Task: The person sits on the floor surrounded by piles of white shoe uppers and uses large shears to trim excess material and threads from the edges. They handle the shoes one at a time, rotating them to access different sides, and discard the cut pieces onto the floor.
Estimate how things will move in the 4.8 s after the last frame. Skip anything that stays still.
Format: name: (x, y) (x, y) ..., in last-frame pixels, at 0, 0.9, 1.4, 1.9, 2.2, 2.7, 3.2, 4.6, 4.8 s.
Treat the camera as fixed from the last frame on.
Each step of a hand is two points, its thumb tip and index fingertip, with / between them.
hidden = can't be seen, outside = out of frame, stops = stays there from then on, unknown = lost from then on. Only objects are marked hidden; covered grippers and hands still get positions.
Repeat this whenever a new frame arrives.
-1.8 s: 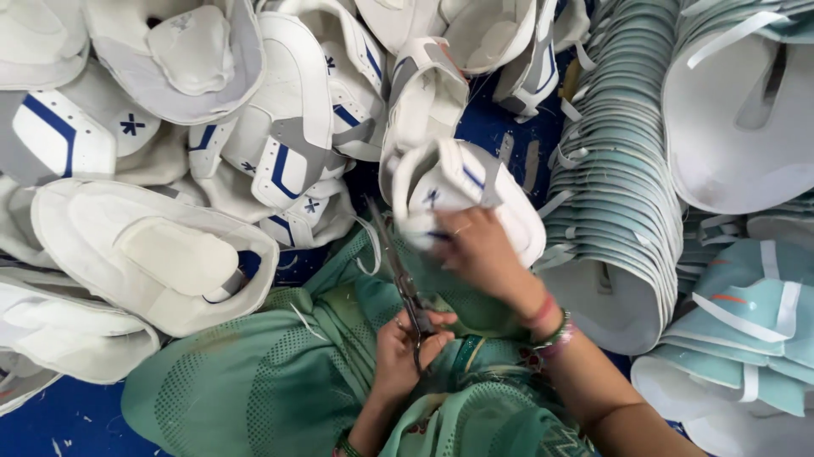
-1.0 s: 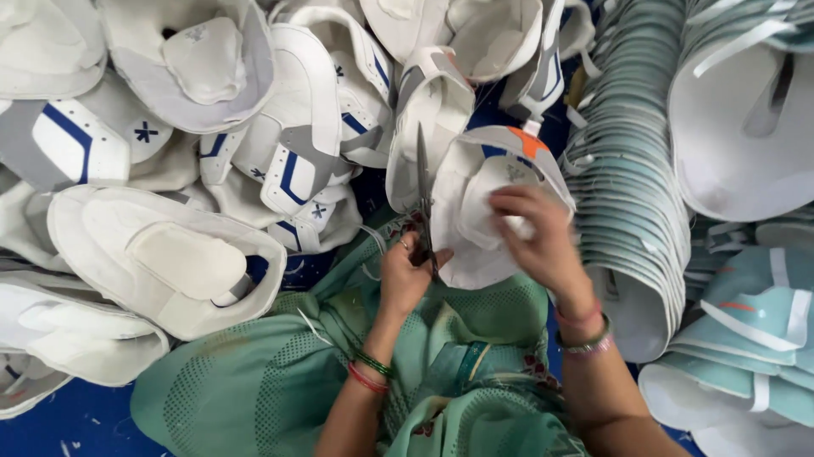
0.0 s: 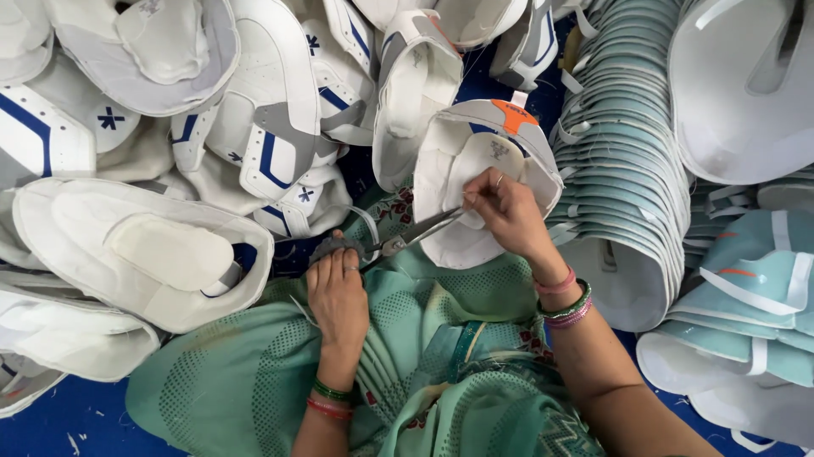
large metal shears: (392, 244) (386, 249) (398, 165) (56, 292) outside (146, 240) (182, 384) (345, 306) (358, 305)
white shoe upper with orange heel tab: (483, 182) (495, 177) (493, 241) (269, 194) (275, 195) (347, 273) (347, 201) (435, 148) (433, 148)
left hand: (352, 269)/(351, 251) (366, 280)/(360, 261) (439, 198)/(423, 197) (196, 229)/(164, 257) (183, 263)/(167, 287) (259, 277)/(235, 278) (272, 378)/(216, 367) (349, 380)/(311, 352) (344, 373)/(313, 352)
right hand: (472, 196)/(471, 195) (493, 186)/(491, 185) (501, 306)/(492, 269) (470, 246)/(463, 206) (398, 311)/(390, 275) (466, 158)/(411, 147) (466, 152)/(429, 142) (444, 250)/(429, 211) (445, 253)/(429, 220)

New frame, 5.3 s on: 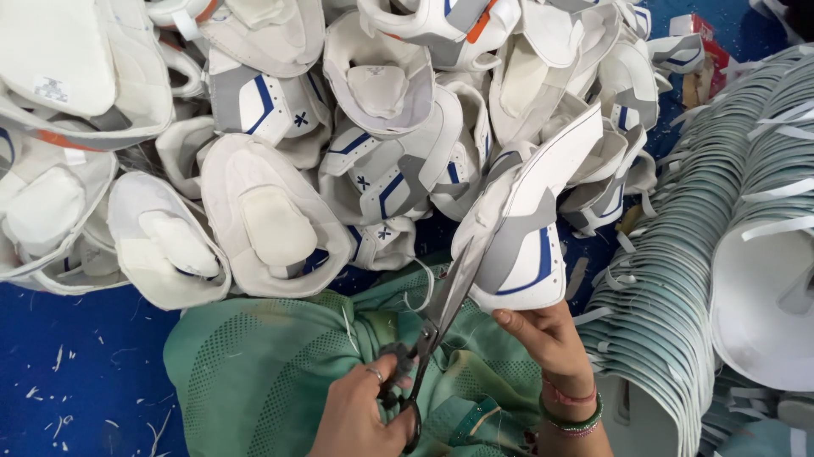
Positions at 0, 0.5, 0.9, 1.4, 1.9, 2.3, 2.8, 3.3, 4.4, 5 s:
large metal shears: (432, 328) (432, 331) (438, 328) (295, 258) (434, 310) (445, 359) (422, 344) (113, 361) (333, 345) (507, 290)
white shoe upper with orange heel tab: (528, 218) (511, 226) (502, 237) (443, 333) (463, 248) (506, 223) (484, 243) (276, 315) hidden hidden
white shoe upper with orange heel tab: (520, 191) (520, 191) (520, 191) (520, 191) (520, 191) (520, 191) (520, 191) (520, 191) (543, 194) (600, 124)
left hand: (403, 411)/(400, 359) (415, 412)/(423, 391) (427, 410)/(435, 389) (375, 339)/(365, 290) (454, 350)/(443, 333) (450, 411)/(454, 391) (457, 405)/(440, 356) (236, 364)/(232, 344) (388, 355)/(376, 341) (504, 354)/(510, 340)
right hand: (504, 316)/(499, 288) (500, 327)/(495, 293) (499, 337)/(489, 307) (512, 392)/(488, 373) (498, 250)/(483, 234) (514, 235)/(520, 218) (530, 257)/(503, 245) (476, 287)/(454, 289) (524, 202)/(525, 219) (588, 206)/(597, 193)

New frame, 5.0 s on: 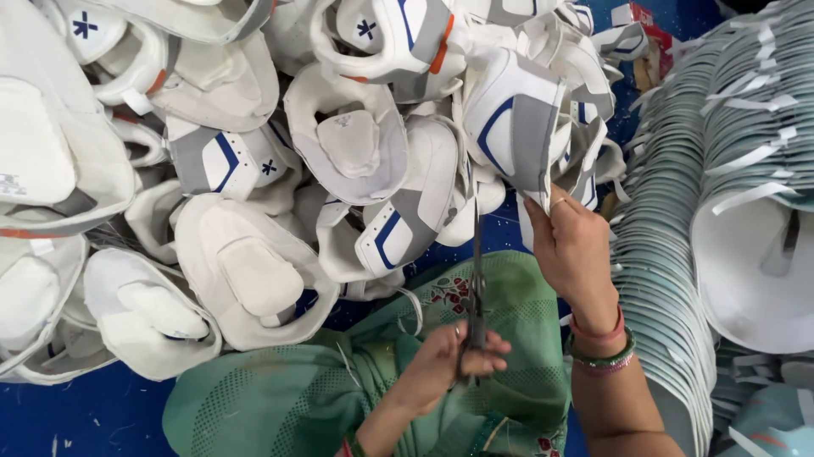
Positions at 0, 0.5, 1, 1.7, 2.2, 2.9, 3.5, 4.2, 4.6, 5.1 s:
large metal shears: (477, 294) (488, 288) (492, 283) (491, 288) (509, 235) (402, 313) (410, 314) (415, 319) (430, 319) (420, 316)
white shoe upper with orange heel tab: (515, 129) (552, 136) (570, 143) (626, 132) (665, 154) (479, 275) stops
left hand: (484, 359)/(489, 343) (496, 354)/(503, 338) (502, 345)/(504, 325) (501, 340)/(505, 321) (522, 284)/(522, 275) (371, 347)/(365, 319) (372, 344)/(371, 315) (375, 344)/(375, 318) (389, 337)/(392, 321) (383, 345)/(381, 321)
right hand: (532, 203)/(537, 189) (572, 197)/(575, 187) (581, 200)/(583, 192) (627, 194)/(628, 189) (665, 226)/(691, 223) (527, 285)/(538, 259) (492, 301)/(493, 295) (486, 295)/(487, 290) (494, 295)/(500, 286) (489, 295)/(492, 285)

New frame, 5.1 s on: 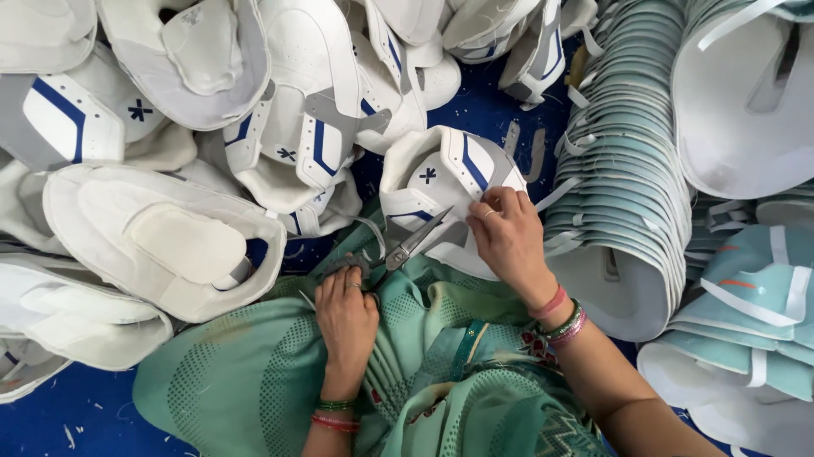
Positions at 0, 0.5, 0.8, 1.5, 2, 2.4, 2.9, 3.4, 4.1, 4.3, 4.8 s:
large metal shears: (398, 255) (401, 258) (406, 259) (400, 263) (395, 248) (383, 252) (369, 260) (383, 257) (307, 262) (383, 277) (405, 181)
white shoe upper with orange heel tab: (452, 199) (448, 201) (449, 205) (448, 206) (453, 205) (449, 204) (447, 206) (445, 206) (451, 201) (515, 190) (492, 187)
left hand: (363, 294)/(355, 269) (363, 295)/(357, 269) (365, 292)/(362, 266) (361, 296)/(356, 273) (363, 288)/(358, 268) (358, 297)/(346, 275) (332, 303)/(326, 278) (341, 286)/(339, 265) (339, 297)/(327, 285) (435, 301)/(399, 258) (428, 226)/(416, 218)
right hand: (471, 221)/(473, 209) (474, 222)/(476, 209) (479, 216)/(484, 208) (476, 222)/(477, 217) (558, 176)/(568, 167) (477, 211)/(473, 203) (453, 225)/(444, 215) (450, 224)/(450, 216) (484, 214)/(482, 180) (530, 190)/(521, 168) (507, 212)/(497, 192)

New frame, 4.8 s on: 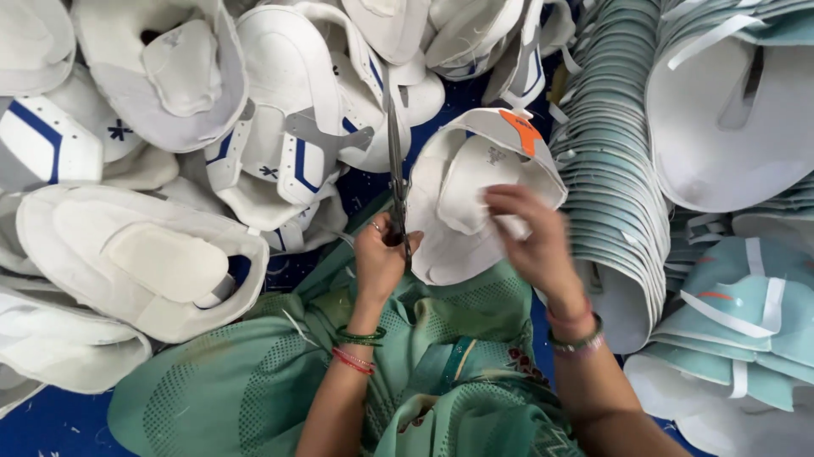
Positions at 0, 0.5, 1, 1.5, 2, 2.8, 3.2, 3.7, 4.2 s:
large metal shears: (397, 188) (387, 261) (389, 259) (400, 259) (408, 259) (396, 270) (405, 260) (375, 265) (399, 158)
left hand: (420, 232)/(408, 224) (346, 292)/(342, 267) (347, 293)/(343, 270) (361, 294)/(357, 272) (366, 297)/(363, 272) (361, 315)/(352, 289) (367, 303)/(364, 277) (356, 306)/(346, 281) (441, 197)/(424, 192)
right hand: (497, 220)/(488, 200) (463, 195)/(463, 199) (483, 193)/(482, 197) (489, 188)/(487, 191) (492, 186)/(491, 190) (471, 219)/(471, 210) (470, 198)/(468, 200) (469, 205)/(467, 208) (571, 258)/(574, 243)

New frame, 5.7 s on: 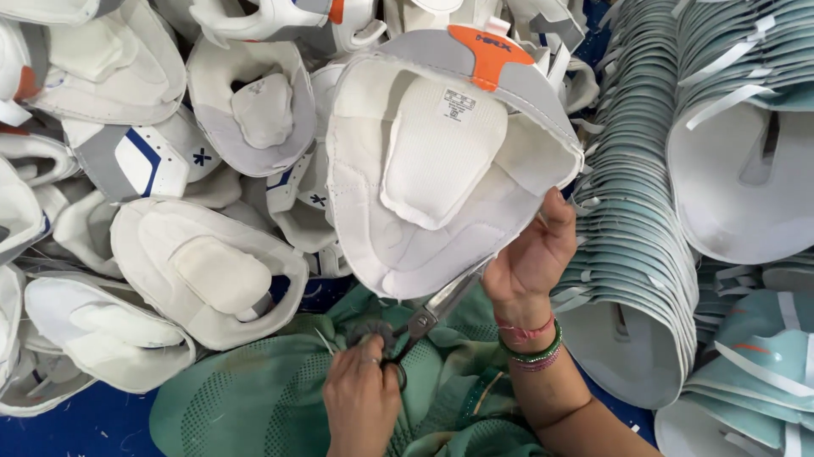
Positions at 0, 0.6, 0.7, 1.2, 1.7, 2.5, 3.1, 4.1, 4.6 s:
large metal shears: (424, 320) (436, 322) (434, 328) (332, 316) (269, 317) (412, 314) (433, 306) (438, 321) (301, 341)
white shoe upper with orange heel tab: (452, 163) (437, 170) (438, 168) (464, 188) (429, 302) (457, 185) (484, 199) (494, 189) (480, 338)
left hand: (387, 366)/(375, 338) (408, 371)/(394, 340) (411, 376)/(400, 348) (387, 346)/(364, 321) (335, 353)/(316, 341) (408, 382)/(375, 335) (410, 366)/(397, 329) (429, 373)/(431, 345) (382, 361)/(300, 312)
right hand: (557, 197)/(522, 163) (538, 211)/(505, 183) (539, 209)/(508, 186) (564, 198)/(521, 169) (520, 198)/(471, 191) (516, 262)/(522, 184) (539, 246)/(529, 188) (476, 295)/(472, 269) (537, 262)/(504, 232)

